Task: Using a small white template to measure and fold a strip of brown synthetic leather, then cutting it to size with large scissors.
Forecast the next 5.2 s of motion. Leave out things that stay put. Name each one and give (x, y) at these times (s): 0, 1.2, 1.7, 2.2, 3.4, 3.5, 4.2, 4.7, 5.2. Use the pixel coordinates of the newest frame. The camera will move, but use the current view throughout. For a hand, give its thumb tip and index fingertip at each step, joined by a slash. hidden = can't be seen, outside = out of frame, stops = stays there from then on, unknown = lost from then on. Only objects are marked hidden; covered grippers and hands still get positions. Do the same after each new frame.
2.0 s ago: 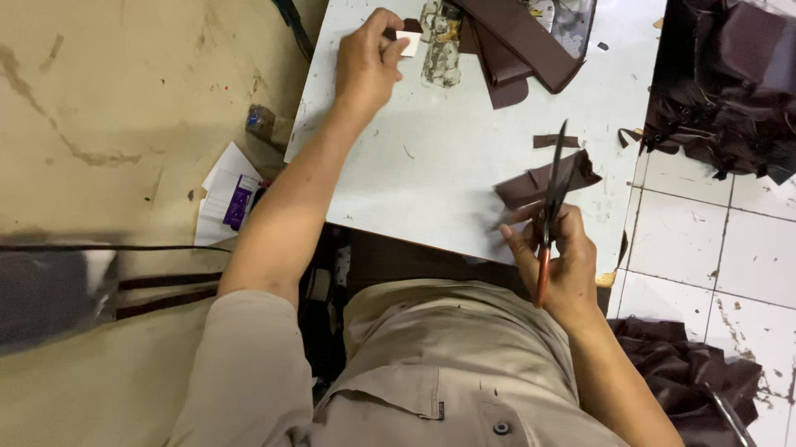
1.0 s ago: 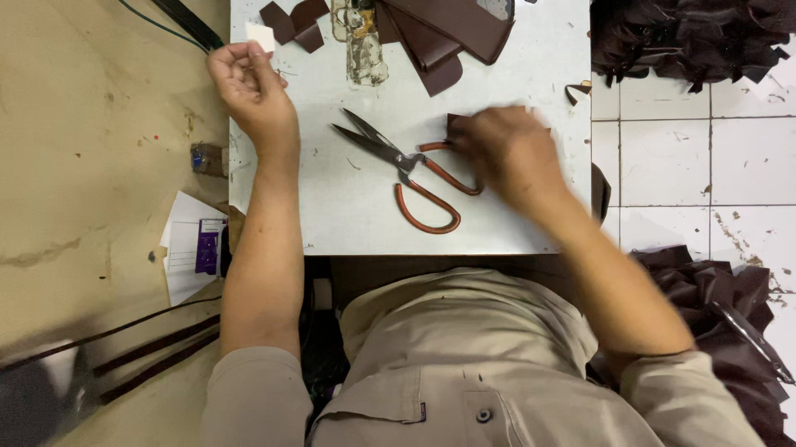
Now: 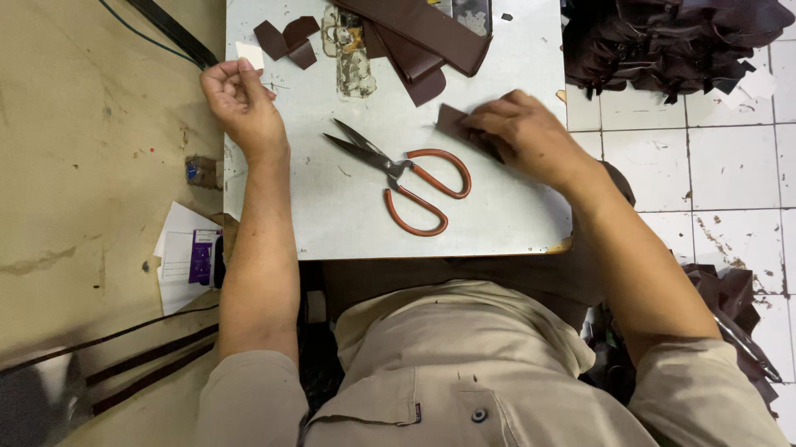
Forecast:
large orange-handled scissors: (396, 169) (394, 170) (454, 139) stops
small white template: (250, 56) hidden hidden (408, 213) (466, 225) (465, 228) (503, 221) (503, 227) (498, 232)
brown synthetic leather strip: (473, 130) (487, 110) (515, 110) (431, 199) (475, 181) (479, 187) (485, 202) stops
left hand: (239, 65)/(238, 69) (417, 200)/(420, 199) (477, 174)/(475, 172) (398, 215)/(396, 210) (442, 229)/(432, 201) (441, 229)/(435, 203) (473, 235)/(469, 208) (473, 220)/(479, 231) (485, 225)/(480, 239)
right hand: (481, 135)/(460, 125) (493, 136)/(504, 95) (538, 122)/(529, 115) (426, 205)/(421, 184) (468, 197)/(466, 193) (470, 203)/(466, 192) (500, 190)/(503, 187) (505, 197)/(506, 206) (502, 191)/(506, 208)

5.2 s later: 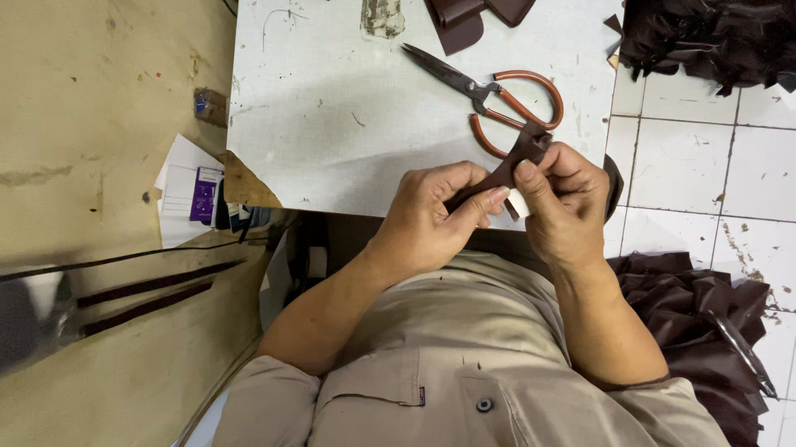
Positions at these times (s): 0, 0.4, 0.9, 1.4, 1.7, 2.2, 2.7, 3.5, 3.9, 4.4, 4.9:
small white template: (517, 204) (519, 206) (502, 211) (502, 212) (502, 212) hidden hidden (488, 181) (475, 175) stops
brown synthetic leather strip: (504, 173) (503, 174) (521, 156) (525, 156) (524, 160) (516, 165) (501, 144) (492, 120) (498, 121) (508, 116) (509, 117)
left hand: (505, 192)/(498, 207) (490, 204)/(481, 211) (490, 219)/(479, 176) (481, 204)/(480, 175) (486, 194)/(487, 185) (484, 196)/(489, 180) (468, 181)/(473, 171) (465, 164)/(465, 154) (474, 176)/(476, 155) (470, 180)/(483, 153) (464, 188)/(480, 156)
right hand: (530, 158)/(530, 179) (523, 165)/(526, 181) (515, 167)/(516, 190) (509, 172)/(509, 189) (512, 176)/(512, 185) (533, 152)/(530, 171) (526, 149)/(529, 156) (495, 173)/(504, 169) (478, 163)/(490, 164) (483, 158)/(498, 161) (488, 165)/(505, 168)

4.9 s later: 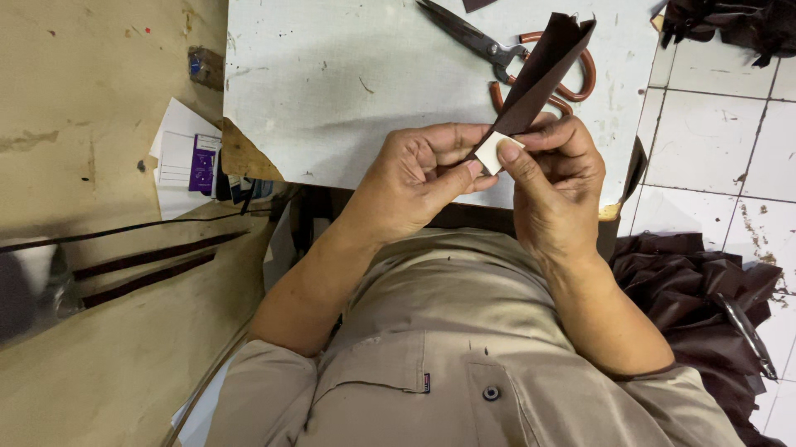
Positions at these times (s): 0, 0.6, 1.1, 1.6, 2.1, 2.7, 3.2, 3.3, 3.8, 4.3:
small white template: (496, 153) (495, 152) (495, 153) (496, 154) (495, 153) (495, 153) (492, 156) (492, 157) (482, 156) (460, 151)
brown synthetic leather strip: (535, 87) (533, 88) (539, 85) (544, 84) (539, 83) (543, 83) (547, 98) (547, 98) (536, 103) (511, 100)
left hand: (480, 167)/(499, 131) (482, 173)/(504, 132) (492, 163)/(509, 129) (494, 166)/(508, 130) (492, 162)/(509, 130) (487, 161)/(501, 129) (487, 165)/(496, 133) (488, 164)/(497, 135) (484, 156)/(489, 139) (461, 152)/(461, 146)
right hand: (508, 142)/(526, 145) (504, 141)/(524, 144) (505, 138)/(525, 142) (516, 137)/(531, 145) (516, 137)/(532, 144) (507, 138)/(532, 118) (501, 144)/(512, 152) (501, 144)/(512, 152) (498, 146)/(504, 155) (548, 98)/(572, 72)

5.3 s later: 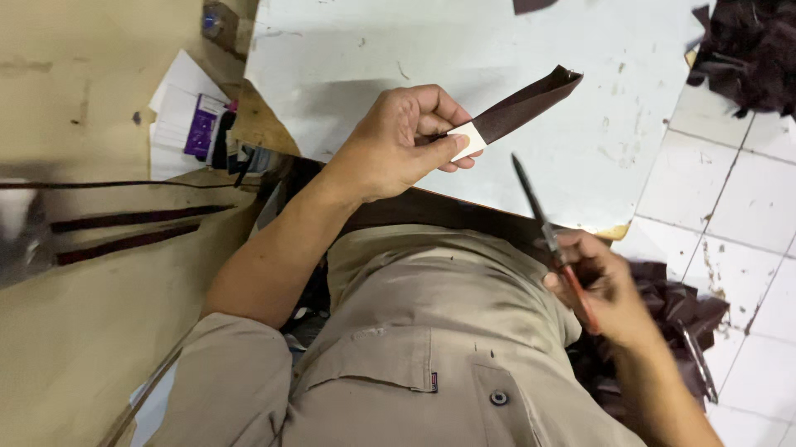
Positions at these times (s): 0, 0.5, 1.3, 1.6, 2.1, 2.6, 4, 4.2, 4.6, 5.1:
large orange-handled scissors: (551, 241) (524, 221) (527, 227) (531, 226) (531, 230) (532, 232) (626, 159) (614, 150) (607, 147) (538, 214)
small white template: (466, 142) (488, 167) (501, 171) (503, 171) (504, 173) (511, 176) (538, 161) (533, 171) (522, 178) (544, 137)
brown synthetic leather strip: (519, 109) (546, 143) (561, 150) (565, 149) (566, 150) (560, 145) (549, 123) stops
small cut brown leather piece: hidden hidden hidden hidden hidden hidden (533, 181) (533, 187) (524, 165) (543, 124)
left hand: (471, 142)/(470, 131) (489, 167)/(485, 152) (502, 173)/(490, 149) (503, 173)/(491, 151) (503, 177)/(493, 152) (508, 178)/(496, 153) (529, 170)/(536, 134) (527, 178)/(541, 147) (534, 182)/(531, 179) (549, 140)/(546, 123)
right hand: (544, 280)/(549, 255) (522, 262)/(511, 236) (520, 274)/(511, 239) (528, 271)/(514, 241) (523, 276)/(516, 241) (512, 253)/(522, 257) (544, 175)/(589, 149) (540, 180)/(582, 150) (546, 177)/(573, 148) (523, 244)/(509, 216)

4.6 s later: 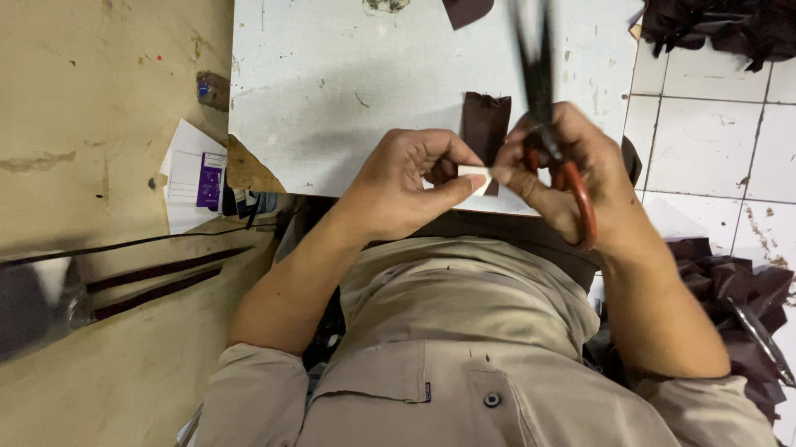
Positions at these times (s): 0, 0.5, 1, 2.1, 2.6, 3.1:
large orange-handled scissors: (544, 137) (505, 209) (504, 205) (509, 209) (576, 125) (585, 84)
small white template: (474, 179) (481, 138) (477, 140) (483, 144) (437, 102) outside
small cut brown leather piece: (473, 166) (477, 127) (472, 129) (477, 133) (375, 36) outside
left hand: (485, 180)/(482, 178) (483, 140)/(482, 126) (479, 144)/(477, 130) (486, 149)/(483, 138) (445, 108)/(433, 99) outside
right hand: (497, 173)/(513, 143) (493, 240)/(483, 215) (489, 238)/(482, 214) (487, 227)/(488, 218) (547, 154)/(579, 136) (564, 107)/(600, 68)

